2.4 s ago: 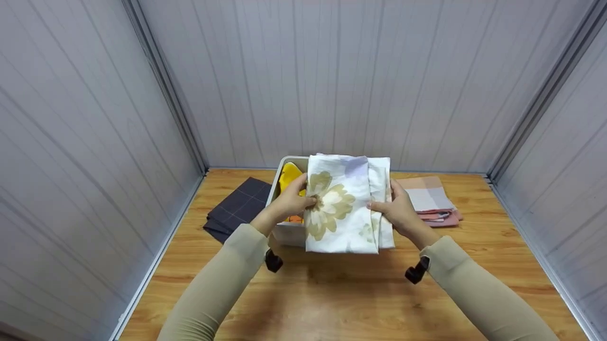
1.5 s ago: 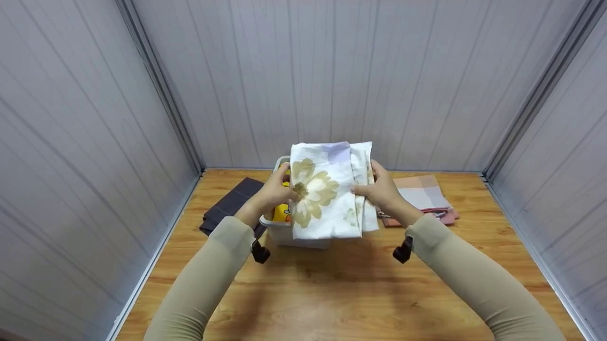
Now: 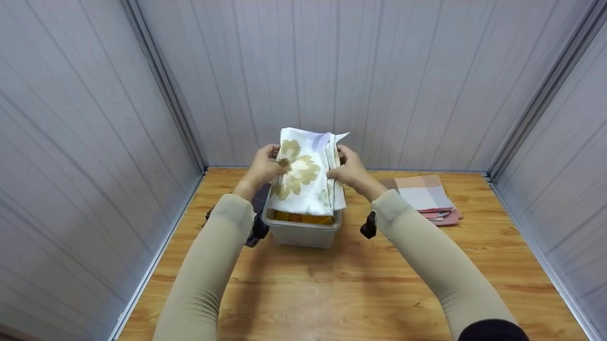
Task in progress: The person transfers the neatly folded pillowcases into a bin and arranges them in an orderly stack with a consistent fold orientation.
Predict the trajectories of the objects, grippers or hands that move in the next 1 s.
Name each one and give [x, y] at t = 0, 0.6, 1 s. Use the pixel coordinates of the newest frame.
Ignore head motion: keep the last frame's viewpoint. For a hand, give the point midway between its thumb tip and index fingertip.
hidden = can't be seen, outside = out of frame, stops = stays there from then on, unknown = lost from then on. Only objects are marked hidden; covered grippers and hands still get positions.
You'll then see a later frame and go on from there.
white floral pillowcase: [308, 173] [306, 183] [304, 187]
right hand: [326, 160] [324, 173] [324, 175]

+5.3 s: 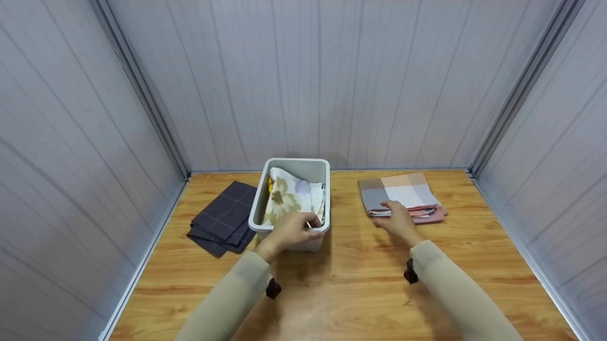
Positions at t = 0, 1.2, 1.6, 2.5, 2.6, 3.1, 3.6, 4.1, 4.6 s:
pink, grey and white plaid pillowcase: [401, 196] [401, 195] [401, 196] [393, 197] [392, 198] [387, 207] [383, 219] [382, 227] [382, 232]
right hand: [374, 210] [371, 212] [378, 213] [378, 217] [379, 219] [380, 231] [384, 245] [389, 255] [389, 254]

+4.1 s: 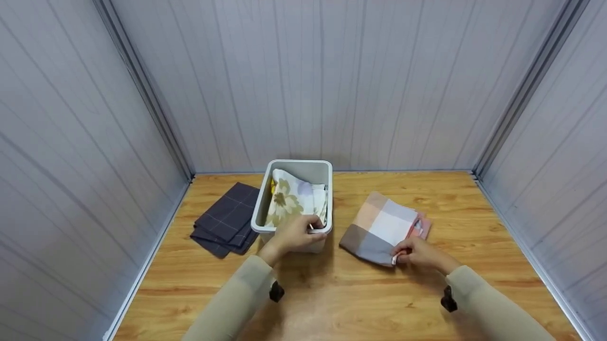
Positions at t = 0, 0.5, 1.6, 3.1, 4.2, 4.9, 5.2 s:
pink, grey and white plaid pillowcase: [384, 229] [385, 234] [386, 235] [386, 235] [387, 235] [382, 240] [382, 243]
left hand: [320, 232] [321, 229] [355, 215] [368, 225] [346, 230] [356, 237] [355, 236]
right hand: [391, 257] [392, 256] [403, 227] [411, 228] [407, 233] [401, 235] [397, 234]

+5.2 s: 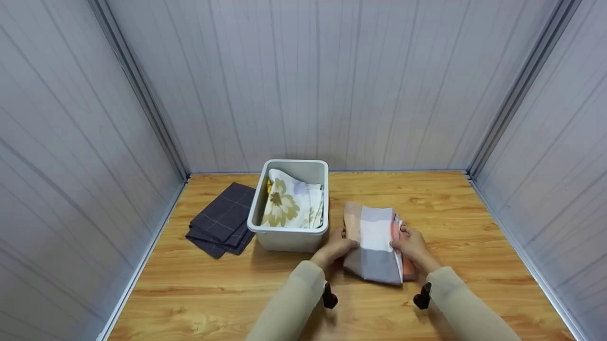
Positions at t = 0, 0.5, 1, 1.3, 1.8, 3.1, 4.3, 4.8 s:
pink, grey and white plaid pillowcase: [377, 242] [377, 242] [377, 236] [379, 231] [384, 222] [374, 200] [344, 194] [330, 192]
left hand: [350, 236] [350, 235] [351, 231] [353, 225] [358, 214] [347, 194] [317, 189] [304, 188]
right hand: [393, 234] [392, 233] [392, 227] [395, 221] [400, 213] [391, 191] [362, 183] [348, 181]

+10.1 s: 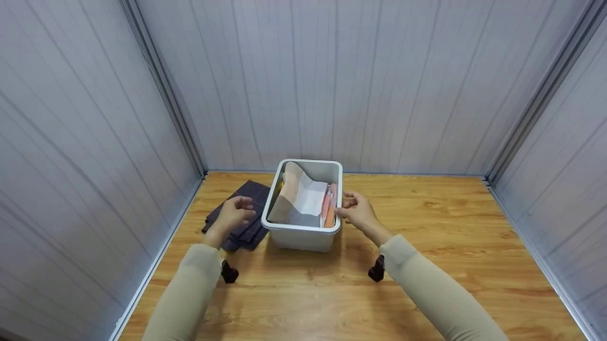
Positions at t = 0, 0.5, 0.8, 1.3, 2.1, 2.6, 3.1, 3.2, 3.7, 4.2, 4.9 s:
dark navy checked pillowcase: [241, 215] [241, 215] [241, 215] [241, 215] [239, 214] [239, 213] [239, 213] [238, 213] [240, 218] [240, 227] [240, 232]
left hand: [250, 205] [247, 214] [242, 218] [229, 222] [236, 231] [239, 236] [239, 237] [239, 236] [242, 244] [243, 250] [216, 233]

